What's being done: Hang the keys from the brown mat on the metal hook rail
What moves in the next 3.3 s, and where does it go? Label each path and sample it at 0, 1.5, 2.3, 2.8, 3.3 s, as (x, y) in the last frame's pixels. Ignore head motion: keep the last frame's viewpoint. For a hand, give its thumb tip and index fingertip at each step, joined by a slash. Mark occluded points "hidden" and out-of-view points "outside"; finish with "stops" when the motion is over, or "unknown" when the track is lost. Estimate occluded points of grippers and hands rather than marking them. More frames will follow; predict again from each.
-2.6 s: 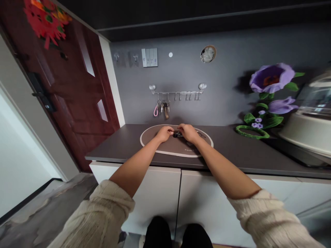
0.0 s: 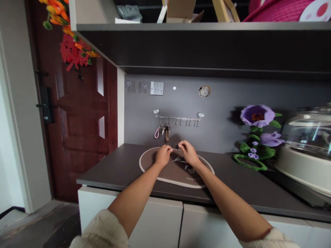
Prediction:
black-headed key on a ring: (177, 146) (175, 128) stops
left hand: (172, 149)/(173, 151) (171, 150)/(172, 151) (171, 151)/(172, 152) (172, 154)/(174, 153) (175, 156)/(179, 153)
right hand: (180, 144)/(179, 146) (178, 127)/(177, 126) (179, 134)/(180, 132) (184, 141)/(183, 140) (186, 151)/(183, 147)

